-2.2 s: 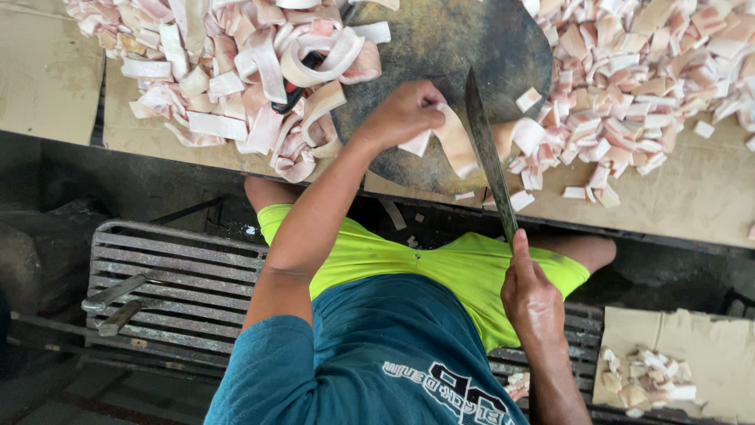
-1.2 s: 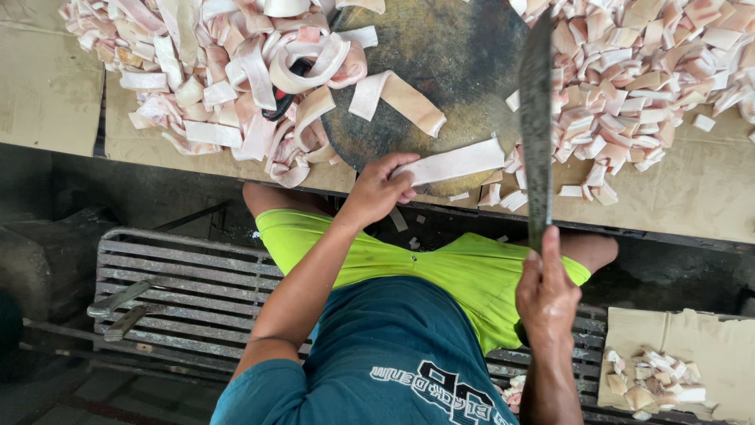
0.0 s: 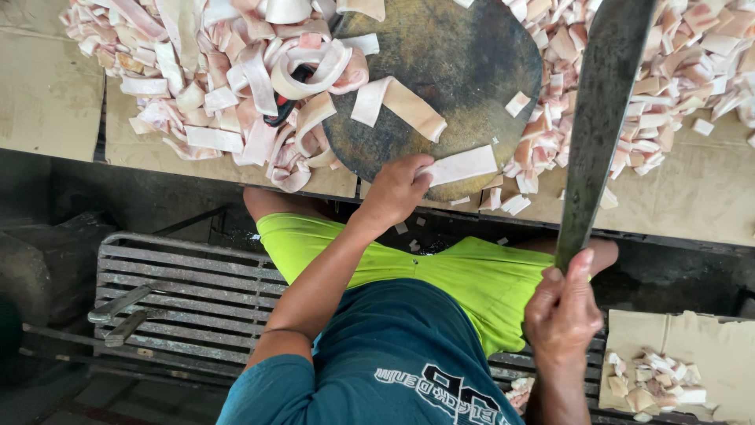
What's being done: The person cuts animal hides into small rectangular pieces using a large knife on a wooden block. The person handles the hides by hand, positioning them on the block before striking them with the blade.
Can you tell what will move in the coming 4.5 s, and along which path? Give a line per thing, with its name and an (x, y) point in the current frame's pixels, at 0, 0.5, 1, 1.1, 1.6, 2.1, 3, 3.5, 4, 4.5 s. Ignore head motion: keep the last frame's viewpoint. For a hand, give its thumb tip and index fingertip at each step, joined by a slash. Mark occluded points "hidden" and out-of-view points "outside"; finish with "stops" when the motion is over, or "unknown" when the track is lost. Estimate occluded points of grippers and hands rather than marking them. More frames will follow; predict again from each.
large machete knife: (596, 130) (596, 127) (564, 127) (494, 149) (493, 148) (492, 151) (481, 192) (572, 150) (590, 132) (556, 142)
folded tan and white hide strip: (402, 100) (402, 100) (402, 100) (402, 100) (402, 100) (402, 100) (407, 109) (464, 106) (469, 155) (462, 164)
flat white hide strip: (455, 168) (466, 162) (470, 161) (468, 163) (471, 161) (473, 162) hidden hidden hidden hidden
left hand: (431, 174)/(432, 159) (446, 174)/(449, 158) (449, 165)/(452, 157) (451, 163)/(454, 155) (460, 159)/(461, 153) (466, 157)/(464, 156) (389, 98)/(401, 90) (459, 122)/(471, 108) (444, 168)/(473, 161) (451, 182)/(456, 152)
right hand: (553, 268)/(584, 249) (545, 266)/(567, 242) (537, 260)/(556, 234) (519, 256)/(530, 223) (517, 256)/(525, 224) (515, 255)/(524, 222) (518, 286)/(524, 254) (554, 253)/(576, 222) (568, 262)/(595, 236) (556, 260)/(576, 230)

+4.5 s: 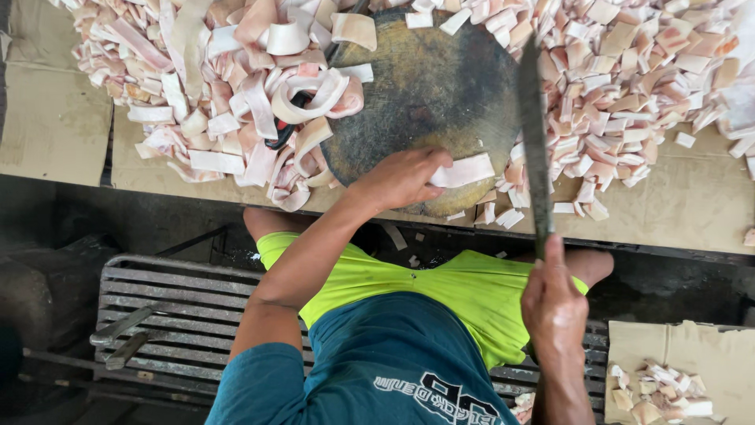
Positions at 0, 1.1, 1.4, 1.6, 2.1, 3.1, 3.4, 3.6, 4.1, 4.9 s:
large machete knife: (536, 153) (513, 146) (527, 144) (491, 146) (465, 167) (450, 164) (501, 149) (447, 174) (464, 189) (517, 167)
folded tan and white hide strip: (448, 176) (463, 174) (462, 174) (464, 171) (442, 180) (436, 177) (436, 179) (433, 181) hidden hidden
curled white hide strip: (308, 105) (308, 105) (308, 105) (308, 105) (308, 105) (308, 105) (308, 105) (308, 105) (296, 90) (439, 186)
left hand: (439, 194)/(442, 165) (455, 195)/(456, 168) (459, 194)/(458, 166) (461, 194)/(457, 157) (417, 205)/(426, 185) (417, 196)/(426, 186) (416, 195)/(425, 184) (416, 195)/(424, 184) (316, 109)/(316, 74) (432, 194)/(446, 165)
right hand: (542, 266)/(558, 236) (517, 263)/(526, 235) (532, 268)/(549, 241) (508, 262)/(515, 232) (500, 263)/(508, 233) (492, 266)/(491, 234) (504, 271)/(517, 243) (488, 270)/(490, 238) (510, 280)/(512, 250) (520, 270)/(538, 240)

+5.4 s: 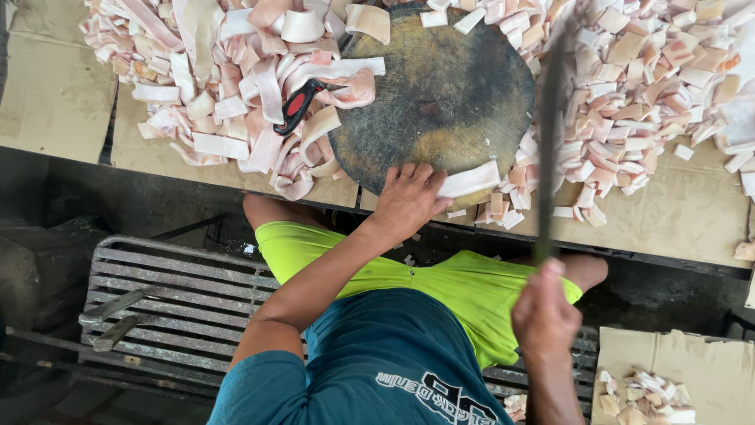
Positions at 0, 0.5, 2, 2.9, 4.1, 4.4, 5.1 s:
large machete knife: (550, 142) (546, 145) (461, 176) (449, 176) (530, 152) (571, 158) (543, 137)
curled white hide strip: (454, 184) (437, 188) (439, 185) (436, 184) hidden hidden hidden
wide cream hide strip: (319, 125) (319, 125) (319, 125) (319, 125) (311, 129) (376, 157) (473, 175)
left hand: (449, 204)/(441, 174) (415, 208)/(413, 177) (431, 202)/(428, 177) (429, 203)/(422, 183) (312, 139)/(308, 118) (375, 156)/(379, 122) (458, 197)/(464, 170)
right hand: (535, 276)/(541, 253) (525, 274)/(538, 250) (494, 272)/(495, 242) (487, 275)/(485, 241) (542, 255)/(553, 225) (548, 261)/(569, 230) (535, 259)/(550, 238)

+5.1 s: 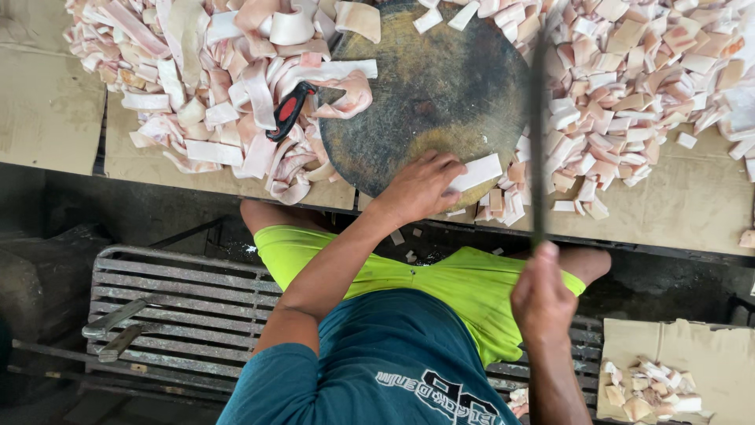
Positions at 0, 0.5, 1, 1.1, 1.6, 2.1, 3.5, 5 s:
large machete knife: (539, 136) (487, 157) (473, 161) (493, 151) (504, 150) (520, 135) (535, 158) (592, 151)
wide cream hide strip: (470, 175) (472, 178) (448, 185) (446, 185) (444, 188) (444, 184) hidden hidden
long pink tapered hide strip: (356, 94) (356, 94) (356, 94) (356, 94) (356, 94) (356, 94) (362, 101) (520, 41)
left hand: (455, 197)/(461, 170) (467, 198)/(463, 172) (419, 216)/(424, 197) (419, 214)/(424, 195) (417, 215)/(431, 199) (427, 209)/(432, 197) (367, 130)/(352, 103) (555, 6)/(560, 36)
right hand: (534, 258)/(549, 238) (513, 266)/(518, 232) (503, 268)/(508, 234) (518, 268)/(527, 233) (519, 275)/(534, 246) (523, 275)/(543, 254) (544, 252)/(556, 224) (562, 260)/(580, 228)

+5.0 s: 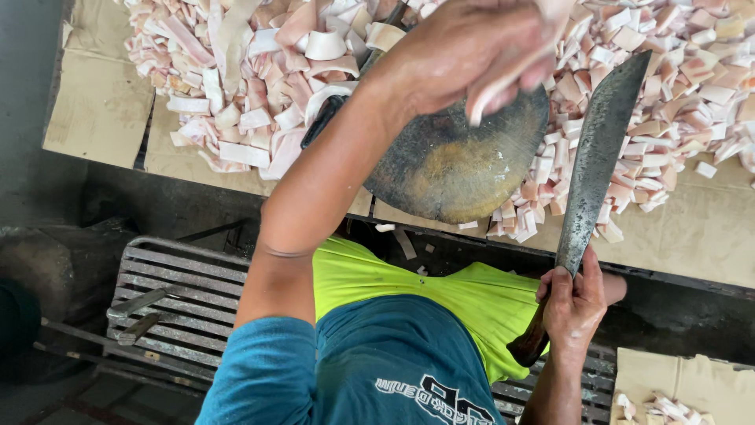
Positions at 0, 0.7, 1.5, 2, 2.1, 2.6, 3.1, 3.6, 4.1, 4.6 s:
large machete knife: (597, 165) (589, 149) (566, 193) (546, 196) (529, 195) (536, 187) (528, 167) (531, 157) (491, 170) (481, 174)
long pink tapered hide strip: (525, 53) (454, 185) (369, 113) stops
curved pink hide strip: hidden (530, 91) (530, 96) (459, 175) (452, 180) (467, 178) (463, 184) (451, 181) (445, 181) (439, 180)
left hand: (552, 19)/(558, 47) (415, 214)/(425, 224) (523, 161)/(513, 108) (426, 195)/(435, 177) (423, 190)/(425, 164) (485, 178)/(479, 171) (474, 202)/(477, 177) (418, 199)/(429, 173) (409, 200)/(420, 180) (410, 195)/(416, 183)
right hand: (561, 270)/(582, 240) (560, 284)/(586, 265) (535, 293)/(563, 268) (530, 291)/(552, 263) (522, 289)/(542, 261) (520, 284)/(544, 255) (526, 274)/(540, 248) (526, 268)/(537, 246) (509, 277)/(516, 243) (504, 279)/(508, 248)

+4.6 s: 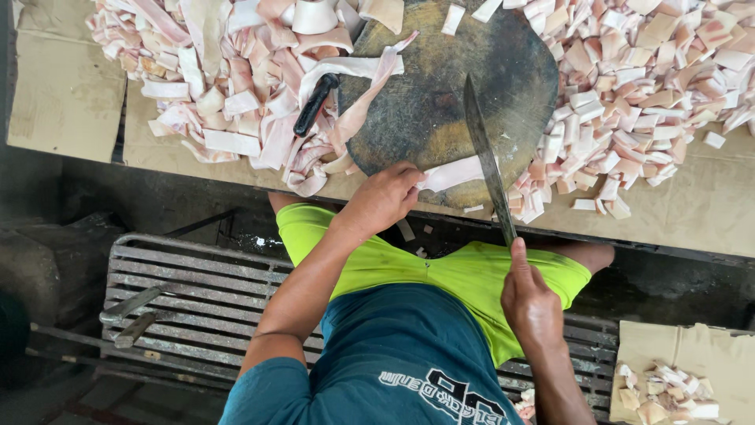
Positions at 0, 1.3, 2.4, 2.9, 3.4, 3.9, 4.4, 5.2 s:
large machete knife: (488, 165) (452, 171) (479, 187) (510, 170) (505, 184) (550, 162) (590, 169) (525, 171)
long pink tapered hide strip: (365, 102) (365, 102) (365, 102) (365, 102) (365, 102) (372, 103) (504, 138) (462, 184)
left hand: (416, 192)/(422, 179) (422, 192)/(423, 184) (431, 187)/(430, 181) (435, 190)/(430, 187) (443, 187)/(444, 174) (363, 131)/(349, 102) (460, 172)/(489, 151) (435, 207)/(444, 180)
right hand: (517, 274)/(520, 242) (488, 281)/(489, 244) (495, 289)/(499, 263) (521, 304)/(539, 282) (517, 300)/(536, 274) (562, 256)/(582, 234) (556, 274)/(587, 245) (542, 279)/(552, 249)

